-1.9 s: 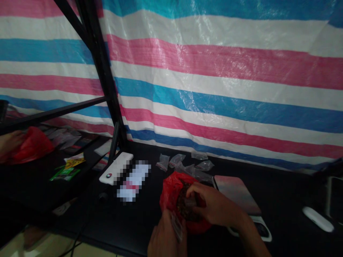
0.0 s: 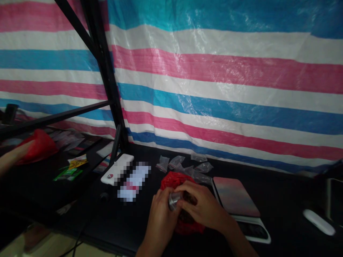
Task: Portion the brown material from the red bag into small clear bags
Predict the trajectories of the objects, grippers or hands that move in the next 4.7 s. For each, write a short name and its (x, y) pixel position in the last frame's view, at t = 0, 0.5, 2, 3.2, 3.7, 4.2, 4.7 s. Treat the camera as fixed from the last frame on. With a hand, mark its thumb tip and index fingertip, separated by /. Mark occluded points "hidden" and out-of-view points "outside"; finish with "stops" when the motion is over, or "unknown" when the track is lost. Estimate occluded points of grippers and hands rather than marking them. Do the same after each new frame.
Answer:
small clear scoop cup: (176, 197) (188, 192) (180, 189) (176, 192) (183, 192) (183, 185) (179, 195)
small clear zip bag: (172, 204) (167, 203) (157, 194) (149, 196) (161, 219) (173, 196) (173, 205)
left hand: (176, 202)/(178, 198) (169, 197)/(167, 197) (169, 187)/(165, 190) (161, 192)/(154, 185) (170, 209)/(168, 205) (180, 194)/(180, 187) (181, 201)/(177, 184)
right hand: (179, 203)/(173, 196) (193, 195)/(186, 190) (183, 193)/(177, 187) (182, 198)/(172, 188) (185, 195)/(176, 185) (188, 187)/(180, 178) (182, 196)/(175, 187)

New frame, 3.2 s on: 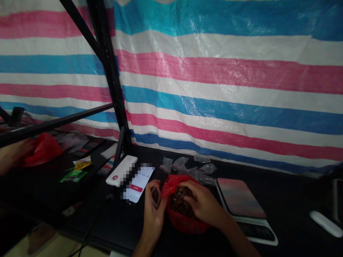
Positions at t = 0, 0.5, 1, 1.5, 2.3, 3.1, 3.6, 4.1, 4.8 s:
small clear scoop cup: (181, 192) (188, 192) (188, 185) (186, 194) (187, 193) (187, 193) (192, 191) stops
small clear zip bag: (155, 196) (168, 219) (178, 196) (179, 205) (159, 214) (174, 202) (174, 198) stops
left hand: (166, 192)/(160, 185) (177, 208)/(175, 205) (186, 194)/(185, 187) (186, 201)/(183, 184) (164, 206)/(157, 193) (169, 204)/(175, 186) (168, 198)/(176, 182) (171, 197)/(179, 183) (175, 196)/(179, 183)
right hand: (188, 198)/(177, 188) (191, 195)/(181, 185) (193, 187)/(185, 178) (188, 195)/(181, 187) (193, 198)/(183, 192) (189, 199)/(183, 190) (192, 198)/(186, 190) stops

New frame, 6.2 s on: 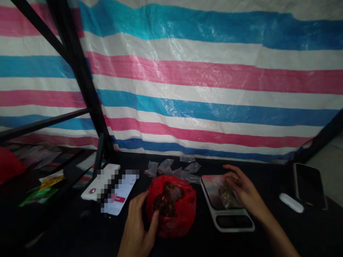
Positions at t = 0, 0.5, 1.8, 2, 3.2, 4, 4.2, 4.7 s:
small clear zip bag: (227, 194) (224, 193) (219, 188) (198, 190) (214, 183) (220, 188) stops
left hand: (153, 208)/(148, 192) (145, 208)/(143, 194) (148, 202)/(148, 201) (154, 205)/(150, 197) (149, 204)/(155, 208) (143, 201)/(148, 197) (141, 198)/(143, 194) (147, 208)/(143, 199)
right hand: (223, 176)/(222, 167) (241, 171)/(235, 166) (215, 188)/(215, 176) (197, 194)/(193, 180) (207, 182)/(206, 172) (223, 185)/(221, 178) (220, 186)/(218, 178) (215, 189)/(216, 177)

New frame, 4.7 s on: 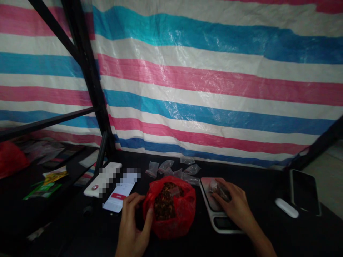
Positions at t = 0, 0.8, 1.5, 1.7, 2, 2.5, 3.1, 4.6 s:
small clear zip bag: (220, 191) (182, 174) (182, 178) (182, 178) (183, 179) (184, 177) (189, 172) (202, 171)
left hand: (148, 207)/(144, 198) (177, 172)/(178, 167) (176, 173)/(177, 170) (178, 174)/(179, 171) (179, 176)/(180, 174) (178, 175)/(177, 171) (172, 173)/(177, 170) unknown
right hand: (214, 192)/(215, 181) (186, 169)/(188, 163) (186, 171)/(188, 165) (186, 172)/(188, 165) (184, 173)/(185, 166) (189, 170)/(192, 163) (193, 175)/(188, 175) (179, 198)/(168, 191)

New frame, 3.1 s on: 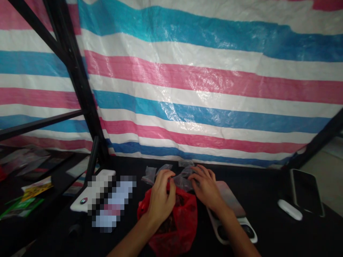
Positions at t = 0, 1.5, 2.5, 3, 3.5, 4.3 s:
small clear scoop cup: hidden (174, 202) (169, 208) (166, 206) (163, 214) (163, 214)
small clear zip bag: (189, 176) (202, 175) stops
small clear zip bag: hidden hidden (144, 227) (151, 219) (157, 221) (156, 223)
right hand: (193, 180)/(188, 180) (180, 207)/(167, 200) (169, 216)/(162, 209) (170, 212)/(162, 200) (169, 217)/(157, 209) (168, 219)/(161, 212)

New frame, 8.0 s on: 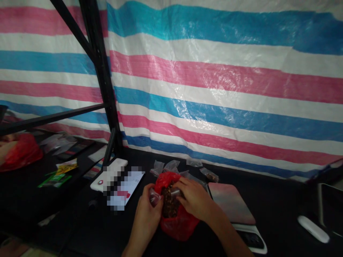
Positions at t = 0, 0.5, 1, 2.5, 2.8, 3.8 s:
small clear scoop cup: (175, 192) (168, 194) (169, 195) (177, 195) (170, 200) (171, 190)
small clear zip bag: (155, 198) (147, 199) (160, 202) (156, 184) (156, 184) (163, 192)
left hand: (163, 192)/(157, 185) (155, 191)/(146, 185) (162, 203)/(161, 189) (168, 180)/(161, 184) (167, 179)/(160, 184) (167, 189)/(167, 182)
right hand: (180, 196)/(174, 191) (174, 199)/(170, 190) (175, 203)/(166, 191) (181, 199)/(171, 191) (176, 203)/(164, 199) (174, 195)/(168, 184)

